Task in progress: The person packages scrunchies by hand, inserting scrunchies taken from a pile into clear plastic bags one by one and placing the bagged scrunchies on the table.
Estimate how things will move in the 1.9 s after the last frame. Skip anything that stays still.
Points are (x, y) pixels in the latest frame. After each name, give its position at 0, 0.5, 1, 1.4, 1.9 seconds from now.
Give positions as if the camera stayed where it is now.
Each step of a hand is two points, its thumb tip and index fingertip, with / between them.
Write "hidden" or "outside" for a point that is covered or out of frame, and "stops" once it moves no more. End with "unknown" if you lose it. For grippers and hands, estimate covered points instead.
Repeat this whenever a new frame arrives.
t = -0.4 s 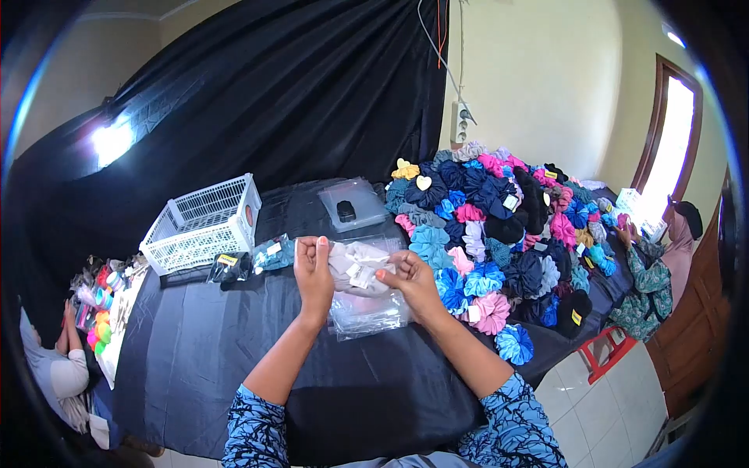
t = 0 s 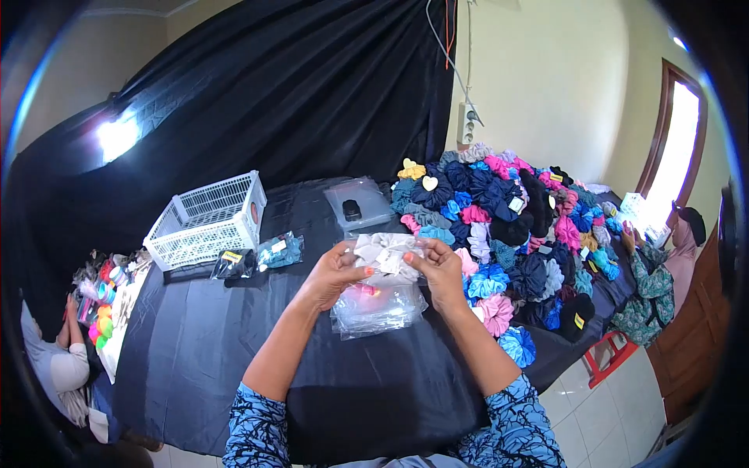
light grey scrunchie in clear plastic bag: (387, 257) (383, 240) (265, 212) (269, 238) (274, 239)
left hand: (371, 269)/(369, 246) (366, 259)/(371, 244) (257, 221)/(233, 218) (262, 236)/(250, 231) (277, 252)/(256, 222)
right hand: (406, 258)/(414, 242) (409, 246)/(430, 229) (412, 250)/(424, 229) (437, 270)/(445, 251) (462, 281)/(465, 269)

